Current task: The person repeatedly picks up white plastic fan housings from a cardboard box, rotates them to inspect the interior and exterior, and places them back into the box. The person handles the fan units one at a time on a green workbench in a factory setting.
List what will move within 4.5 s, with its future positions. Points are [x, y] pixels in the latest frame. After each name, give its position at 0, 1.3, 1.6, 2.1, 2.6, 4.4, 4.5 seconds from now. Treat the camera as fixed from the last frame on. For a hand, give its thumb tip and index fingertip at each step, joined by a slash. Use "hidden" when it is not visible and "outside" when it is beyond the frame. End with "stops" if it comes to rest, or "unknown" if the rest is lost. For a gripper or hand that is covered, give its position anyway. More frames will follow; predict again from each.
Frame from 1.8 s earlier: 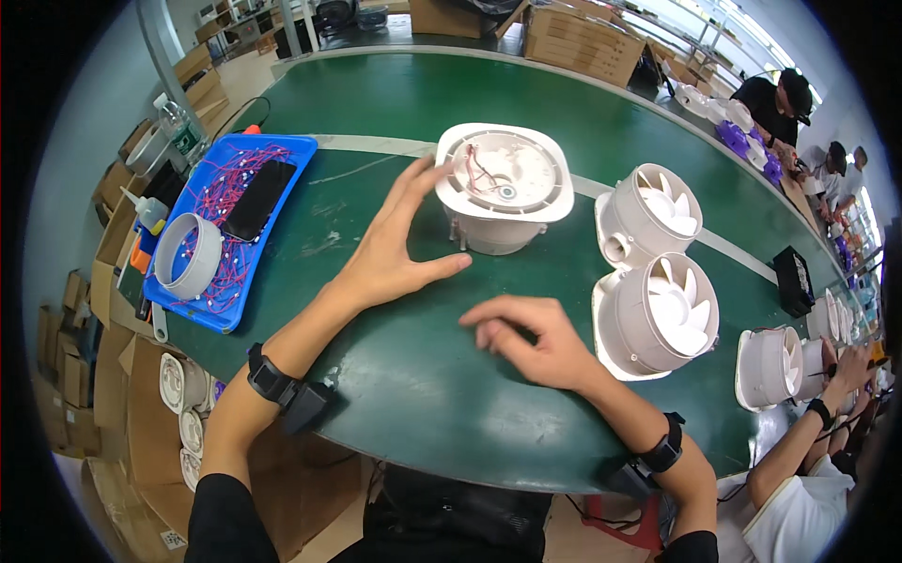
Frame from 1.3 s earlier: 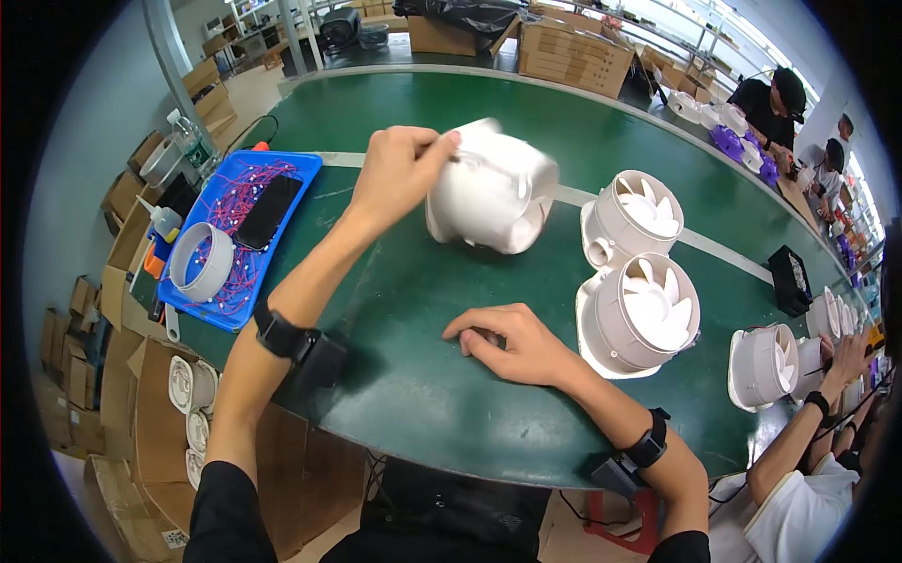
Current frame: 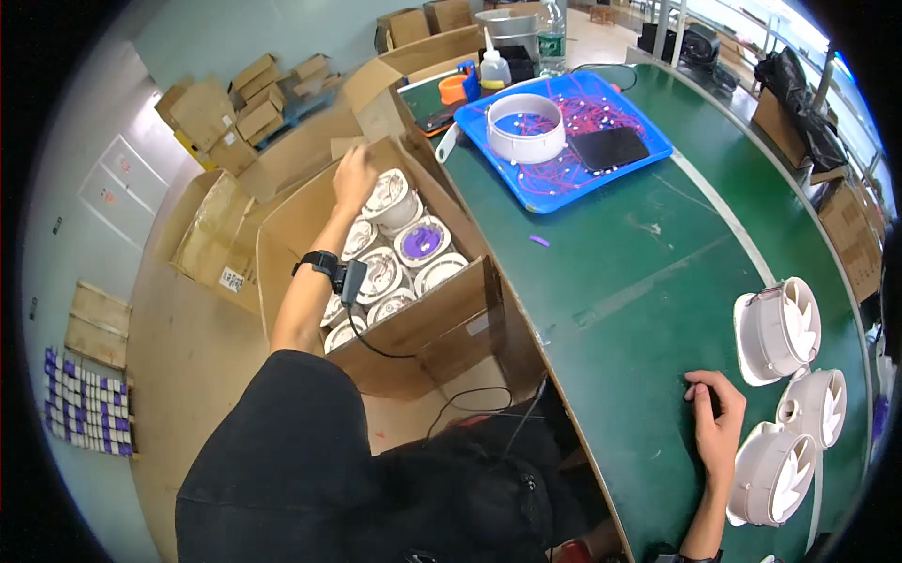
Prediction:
white plastic fan housing: [390, 200] [568, 247] [744, 314] [742, 344] [766, 361] [749, 338] [749, 337]
left hand: [373, 162]/[374, 153] [536, 159]/[568, 172] [705, 258]/[720, 270] [740, 298]/[755, 283] [736, 351]/[763, 279] [732, 300]/[750, 260] [733, 299]/[750, 260]
right hand: [701, 386]/[692, 380] [757, 378]/[741, 324] [775, 388]/[759, 331] [771, 380]/[718, 349] [765, 394]/[730, 369] [719, 411]/[776, 346] [720, 410]/[776, 345]

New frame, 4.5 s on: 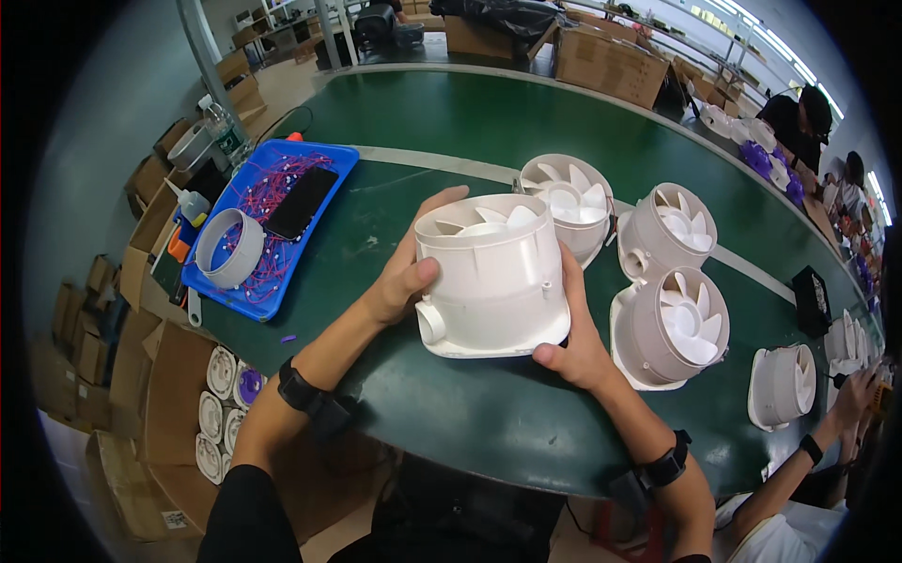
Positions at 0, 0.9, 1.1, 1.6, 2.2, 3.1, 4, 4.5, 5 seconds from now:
white plastic fan housing: [490, 276] [478, 264] [485, 263] [499, 281] [531, 279] [477, 322] [539, 288] [510, 244] [486, 232]
light gray plastic ring: [230, 248] [230, 248] [230, 248] [230, 248] [230, 248] [499, 146] [624, 166] stops
left hand: [435, 267]/[464, 193] [401, 215]/[457, 192] [434, 255]/[438, 188] [441, 279]/[449, 194] [389, 227]/[379, 226] [456, 161]/[461, 122] [440, 228]/[498, 193] [432, 204]/[497, 214] [414, 194]/[480, 193]
right hand: [527, 355]/[557, 236] [597, 273]/[514, 268] [578, 348]/[563, 248] [556, 348]/[568, 252] [625, 288]/[561, 260] [569, 316]/[507, 283] [621, 283]/[534, 272] [604, 277]/[498, 296] [574, 337]/[595, 248]

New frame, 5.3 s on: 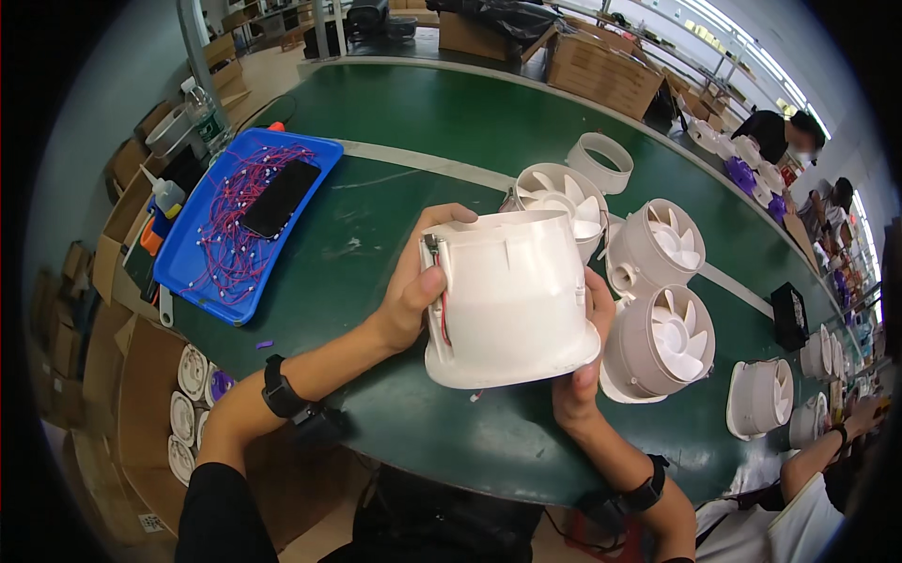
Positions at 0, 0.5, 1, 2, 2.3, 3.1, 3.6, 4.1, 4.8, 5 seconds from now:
white plastic fan housing: [507, 298] [507, 300] [510, 301] [548, 281] [537, 274] [514, 265] [515, 258] [533, 286] [525, 294] [501, 305]
left hand: [439, 272]/[472, 219] [434, 282]/[470, 215] [439, 280]/[476, 215] [473, 326]/[506, 227] [459, 291]/[497, 226] [455, 235]/[486, 205] [447, 221]/[486, 202] [469, 256]/[507, 217] [466, 233]/[511, 247] [439, 230]/[489, 255]
right hand: [586, 368]/[584, 266] [569, 378]/[584, 265] [564, 378]/[588, 265] [636, 295]/[542, 258] [633, 299]/[534, 267] [612, 330]/[597, 263] [589, 368]/[587, 267] [604, 332]/[590, 285] [597, 311]/[551, 300] [581, 311]/[522, 298]

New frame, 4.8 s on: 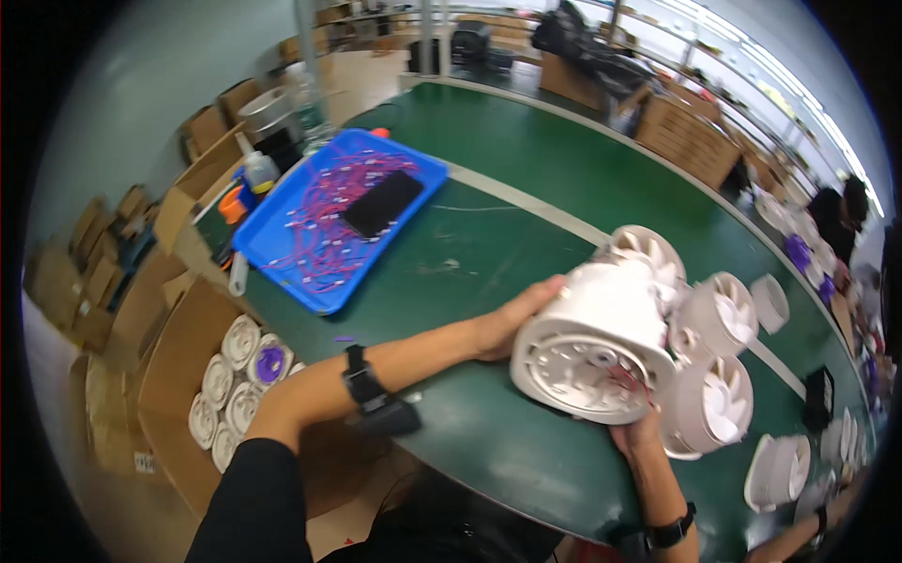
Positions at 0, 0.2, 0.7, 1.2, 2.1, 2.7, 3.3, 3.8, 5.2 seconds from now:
white plastic fan housing: [598, 341] [571, 347] [576, 330] [603, 336] [611, 327] [607, 333] [608, 318] [611, 316] [565, 312]
left hand: [564, 277]/[594, 296] [535, 268]/[573, 299] [531, 259]/[569, 282] [563, 300]/[583, 292] [565, 361]/[592, 253] [573, 371]/[570, 250] [566, 371]/[586, 251] [563, 380]/[576, 239] [536, 316]/[556, 257]
right hand: [656, 367]/[615, 351] [645, 364]/[594, 344] [650, 357]/[590, 333] [679, 366]/[608, 330] [681, 370]/[617, 331] [695, 385]/[657, 320] [685, 372]/[626, 321] [692, 367]/[626, 320] [660, 371]/[667, 340]

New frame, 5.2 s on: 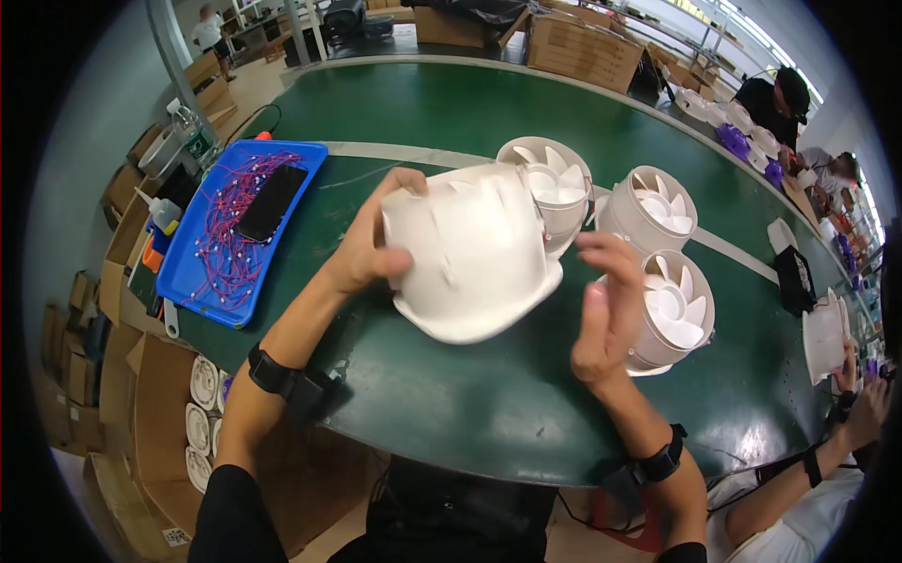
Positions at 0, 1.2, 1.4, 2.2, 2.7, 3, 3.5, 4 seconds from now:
white plastic fan housing: [547, 189] [547, 189] [547, 189] [547, 189] [547, 189] [547, 189] [547, 189] [566, 184]
white plastic fan housing: [647, 211] [647, 211] [647, 211] [647, 211] [647, 211] [647, 211] [647, 211] [666, 212]
white plastic fan housing: [668, 310] [668, 310] [668, 310] [668, 310] [668, 310] [668, 310] [668, 310] [684, 323]
white plastic fan housing: [468, 252] [580, 293] [592, 294] [603, 288] stops
white plastic fan housing: hidden [266, 465] [266, 465] [265, 466] [215, 436] [219, 410] [331, 258] [330, 252]
left hand: [411, 263]/[435, 197] [218, 399]/[220, 394] [269, 437]/[260, 411] [264, 456]/[269, 437] [193, 428]/[187, 408] [178, 386]/[180, 355] [307, 192]/[312, 165] [567, 199]/[543, 159]
right hand: [583, 287]/[580, 251] [590, 321]/[577, 288] [608, 319]/[596, 286] [524, 386]/[488, 363] [537, 364]/[530, 312] [527, 379]/[509, 347] [533, 396]/[531, 384] [670, 264]/[676, 220]

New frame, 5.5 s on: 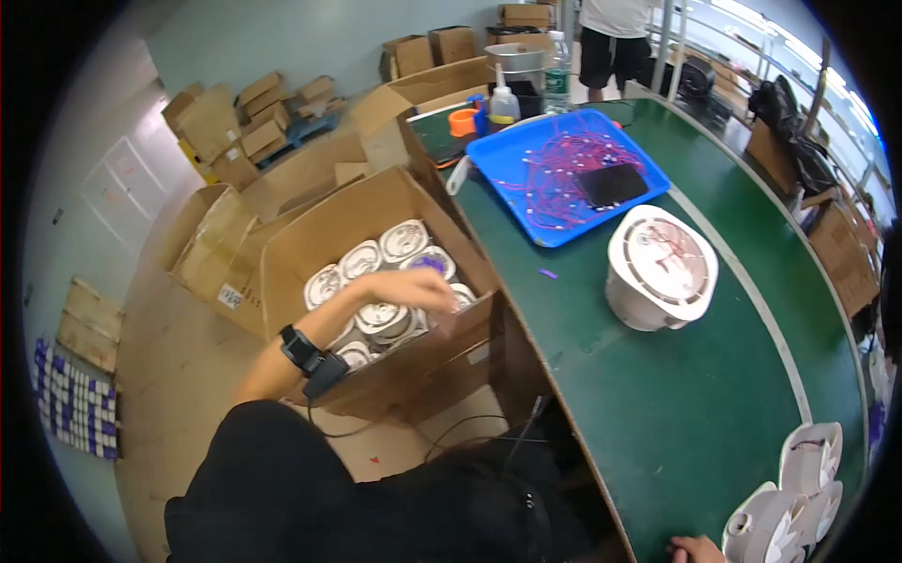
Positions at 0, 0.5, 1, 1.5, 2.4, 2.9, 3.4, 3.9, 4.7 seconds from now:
white plastic fan housing: [660, 267] [660, 267] [660, 267] [660, 267] [660, 267] [676, 267] [728, 242] stops
white plastic fan housing: [459, 297] [440, 301] [427, 304] [412, 300] [617, 376] [694, 392] [747, 392] [767, 362] [766, 372]
left hand: [457, 309]/[445, 328] [440, 319]/[467, 295] [457, 307]/[473, 280] [435, 294]/[441, 275] [595, 299]/[630, 321] [646, 306]/[649, 287] [740, 331]/[777, 284] [758, 341]/[760, 308] [761, 343]/[763, 323]
right hand: [685, 549]/[681, 539] [691, 513]/[684, 508] [697, 457]/[682, 457] [699, 454]/[684, 453] [718, 398]/[680, 350] [744, 399]/[735, 365] [768, 425]/[761, 397] [781, 408]/[801, 393] [746, 416]/[810, 385]

